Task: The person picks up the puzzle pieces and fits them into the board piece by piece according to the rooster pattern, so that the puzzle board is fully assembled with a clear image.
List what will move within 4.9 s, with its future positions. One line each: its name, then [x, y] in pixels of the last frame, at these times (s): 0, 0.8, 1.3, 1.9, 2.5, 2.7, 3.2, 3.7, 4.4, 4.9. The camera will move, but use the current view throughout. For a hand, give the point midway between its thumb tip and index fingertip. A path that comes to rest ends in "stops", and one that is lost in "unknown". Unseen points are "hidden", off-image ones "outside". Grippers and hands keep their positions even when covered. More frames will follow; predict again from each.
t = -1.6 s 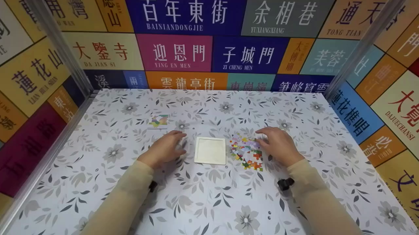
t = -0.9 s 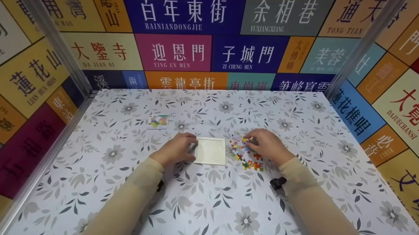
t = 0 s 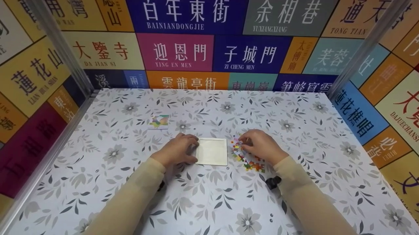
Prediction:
lilac, red and yellow puzzle piece: [236, 148] [236, 148] [235, 147] [235, 148] [236, 147] [236, 146] [233, 147] [226, 145] [216, 145] [210, 145]
right hand: [244, 141] [241, 143] [239, 143] [240, 145] [242, 145] [243, 144] [239, 144] [232, 143] [223, 144] [217, 142]

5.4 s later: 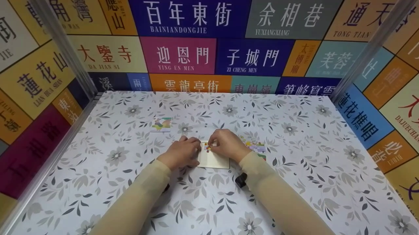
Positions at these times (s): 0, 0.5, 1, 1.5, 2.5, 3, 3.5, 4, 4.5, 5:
right hand: [214, 143] [213, 143] [219, 144] [230, 145] [247, 149] [253, 151] stops

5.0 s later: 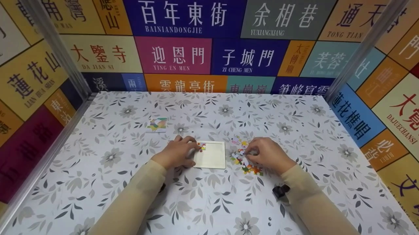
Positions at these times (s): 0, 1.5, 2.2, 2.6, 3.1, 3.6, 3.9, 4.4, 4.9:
light blue puzzle piece: [242, 153] [230, 150] [221, 148] [217, 147] [213, 147] [209, 148] stops
right hand: [249, 152] [238, 150] [230, 148] [225, 146] [221, 147] [216, 146] stops

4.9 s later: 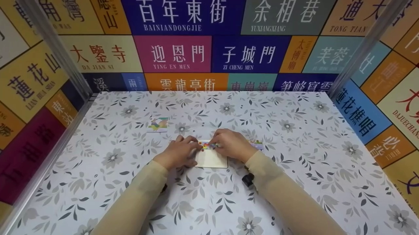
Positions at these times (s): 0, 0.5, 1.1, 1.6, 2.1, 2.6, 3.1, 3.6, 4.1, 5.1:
red and green puzzle piece: hidden hidden hidden [260, 157] [260, 157] [260, 157] [260, 157] [259, 156] [257, 154] [247, 151]
right hand: [217, 144] [227, 143] [243, 142] [255, 146] [261, 150] [264, 154] [266, 155] [265, 155] [263, 153] [253, 150]

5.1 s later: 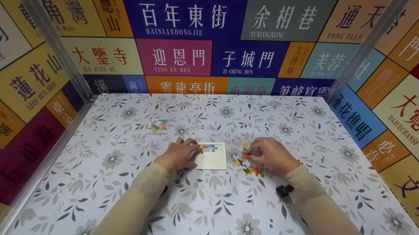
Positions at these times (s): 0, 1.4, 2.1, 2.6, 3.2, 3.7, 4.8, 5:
red and green puzzle piece: [246, 153] [233, 151] [227, 149] [222, 149] [219, 148] stops
right hand: [252, 153] [239, 149] [233, 147] [229, 147] [226, 147] [224, 147] [225, 146] [227, 145]

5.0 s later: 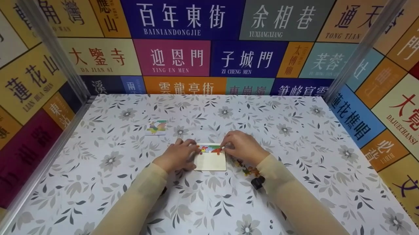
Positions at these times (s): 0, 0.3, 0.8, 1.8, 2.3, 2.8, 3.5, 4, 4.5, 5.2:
right hand: [226, 145] [232, 144] [239, 143] [241, 141] [242, 142] [241, 142] [241, 146] [242, 150] [241, 157] [241, 158]

